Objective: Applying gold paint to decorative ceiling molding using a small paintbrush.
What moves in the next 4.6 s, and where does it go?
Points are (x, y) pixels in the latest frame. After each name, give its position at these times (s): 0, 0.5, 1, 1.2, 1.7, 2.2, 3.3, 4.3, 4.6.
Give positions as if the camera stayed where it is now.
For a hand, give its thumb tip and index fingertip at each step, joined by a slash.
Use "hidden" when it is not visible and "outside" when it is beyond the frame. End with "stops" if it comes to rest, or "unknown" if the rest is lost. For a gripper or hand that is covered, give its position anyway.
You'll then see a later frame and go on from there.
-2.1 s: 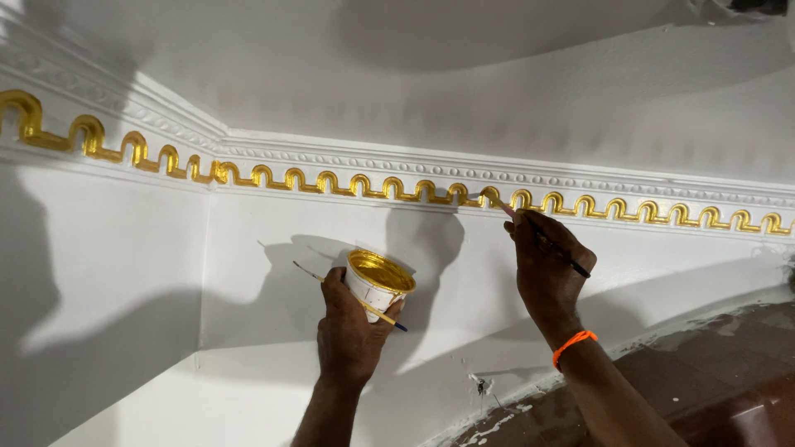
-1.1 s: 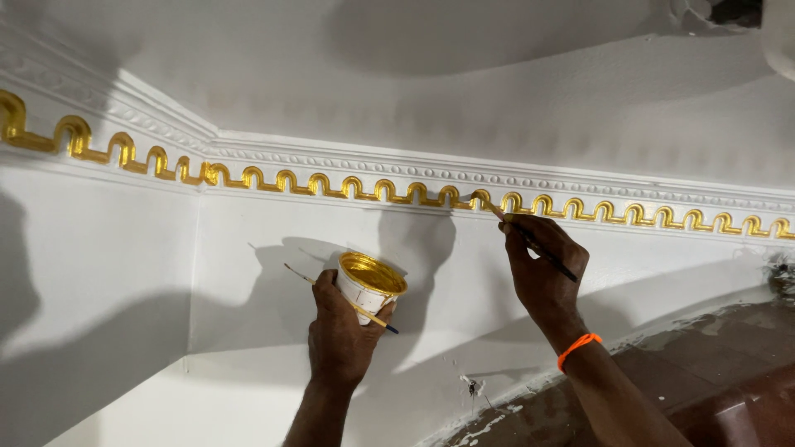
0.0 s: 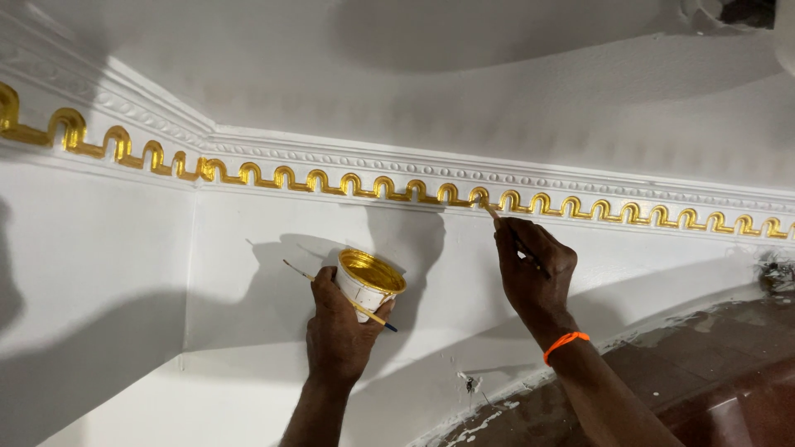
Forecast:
paintbrush with black and pink handle: (514, 236) (525, 242) (544, 239) (550, 238) (565, 236) (565, 240) (567, 245) (557, 240) (556, 245)
right hand: (500, 227)/(503, 221) (508, 232)/(511, 224) (527, 225)/(525, 221) (533, 223)/(531, 221) (554, 220)/(548, 219) (548, 222)/(547, 213) (545, 234)/(548, 224) stops

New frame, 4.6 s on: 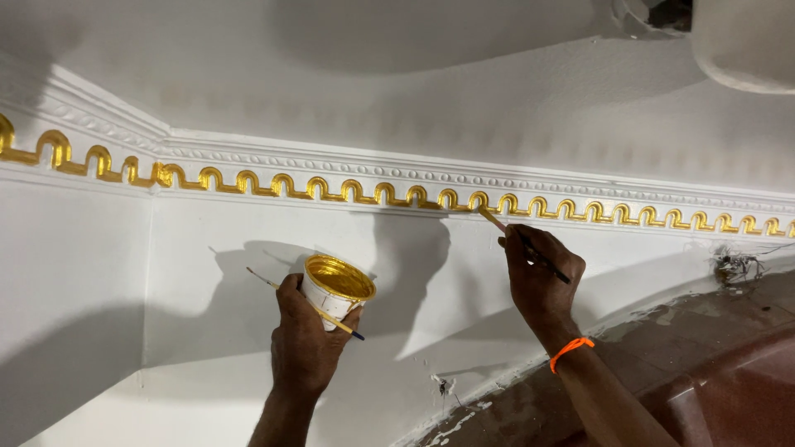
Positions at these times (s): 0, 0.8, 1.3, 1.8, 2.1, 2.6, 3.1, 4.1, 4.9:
paintbrush with black and pink handle: (524, 245) (556, 242) (571, 243) (375, 232) (384, 229) (427, 247) (594, 268) (574, 246) (570, 243)
right hand: (511, 234)/(512, 227) (543, 225)/(537, 225) (556, 226)/(551, 225) (352, 244)/(354, 248) (358, 236)/(360, 242) (423, 237)/(411, 245) (584, 244)/(574, 239) (565, 220)/(558, 216) (553, 228)/(554, 218)

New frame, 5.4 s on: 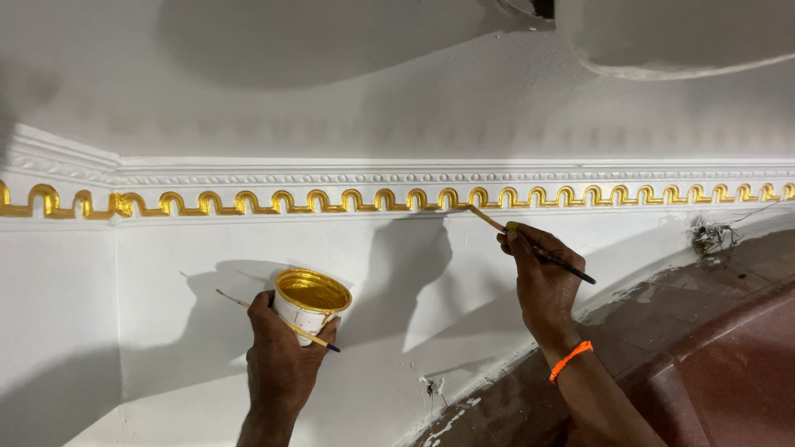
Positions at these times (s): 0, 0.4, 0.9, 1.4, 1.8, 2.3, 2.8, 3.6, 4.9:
paintbrush with black and pink handle: (530, 243) (512, 248) (519, 244) (550, 244) (531, 235) (534, 241) (535, 246) (551, 244) (571, 238)
right hand: (514, 233)/(512, 223) (494, 241)/(493, 228) (497, 238)/(496, 226) (530, 231)/(527, 223) (514, 227)/(514, 216) (517, 230)/(518, 222) (518, 239)/(520, 228) (531, 235)/(533, 226) (547, 228)/(546, 217)

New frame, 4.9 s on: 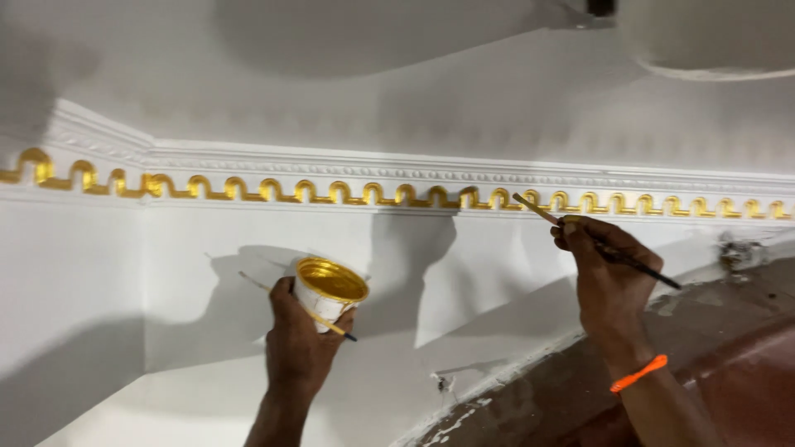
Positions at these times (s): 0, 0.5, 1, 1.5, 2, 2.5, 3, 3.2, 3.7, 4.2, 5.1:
white cup of gold paint: (329, 293) (323, 295) (326, 296) (324, 297) (320, 298) (312, 298) (309, 299) stops
paintbrush with black and pink handle: (596, 241) (359, 239) (359, 250) (563, 269) (568, 256) (560, 257) (557, 253) (557, 252) (556, 256) (559, 260) (575, 257)
thin yellow paintbrush with dark end: (301, 308) (297, 313) (296, 313) (294, 311) (287, 312) (280, 313) (276, 314) (275, 310) stops
left hand: (354, 311)/(292, 277) (349, 313)/(287, 280) (353, 317)/(289, 283) (350, 319)/(287, 285) (346, 318)/(282, 284) (338, 319)/(275, 286) (336, 316)/(271, 286) (334, 317)/(269, 286) stops
right hand: (572, 229)/(571, 218) (336, 256)/(337, 257) (337, 256)/(343, 264) (563, 247)/(534, 248) (556, 246)/(559, 231) (546, 248)/(550, 234) (544, 245)/(549, 230) (544, 243)/(551, 229) (544, 246)/(549, 235) (548, 249)/(553, 236) (566, 247)/(568, 236)

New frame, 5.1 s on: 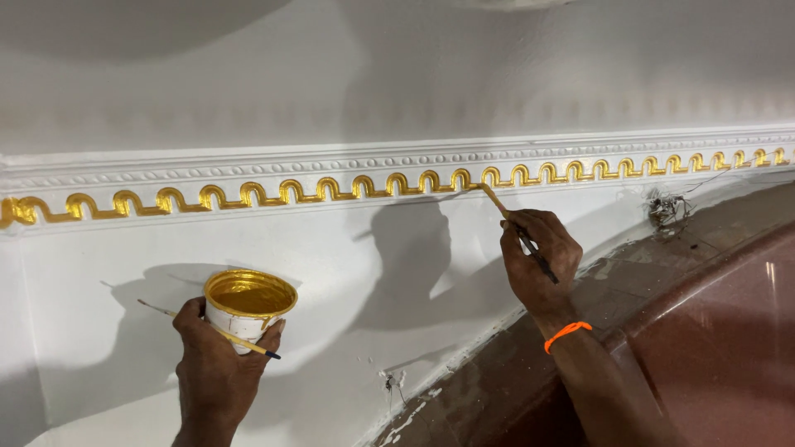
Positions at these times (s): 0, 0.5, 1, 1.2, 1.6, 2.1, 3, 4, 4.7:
white cup of gold paint: (248, 308) (258, 306) (254, 310) (254, 309) (265, 309) (254, 310) (237, 313) stops
paintbrush with black and pink handle: (519, 233) (537, 244) (293, 245) (293, 242) (306, 260) (589, 238) (539, 222) (529, 219) (535, 224)
thin yellow paintbrush with dark end: (211, 328) (226, 326) (226, 331) (223, 332) (231, 331) (217, 330) (201, 333) stops
left hand: (280, 327)/(202, 306) (287, 323)/(209, 296) (289, 322)/(210, 297) (288, 324)/(208, 298) (295, 328)/(221, 301) (285, 329)/(207, 305) (271, 332)/(191, 310) stops
right hand: (509, 224)/(510, 213) (519, 226)/(512, 219) (267, 266)/(271, 274) (264, 268)/(268, 275) (290, 258)/(293, 268) (574, 222)/(563, 214) (524, 214)/(522, 203) (516, 211)/(517, 200) (521, 217)/(520, 206)

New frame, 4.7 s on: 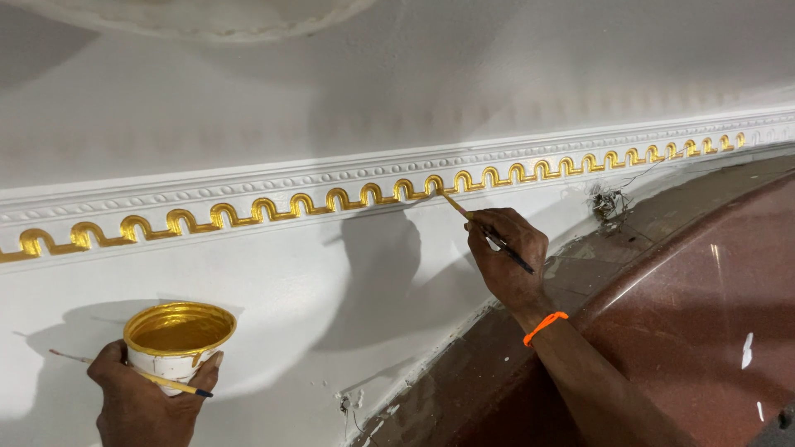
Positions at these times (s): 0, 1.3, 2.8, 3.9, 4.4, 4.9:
paintbrush with black and pink handle: (487, 232) (512, 215) (519, 237) (225, 287) (474, 261) (545, 232)
right hand: (474, 225)/(472, 215) (500, 204)/(498, 199) (503, 224)/(496, 221) (202, 295)/(209, 304) (459, 247)/(446, 250) (531, 219)/(529, 210)

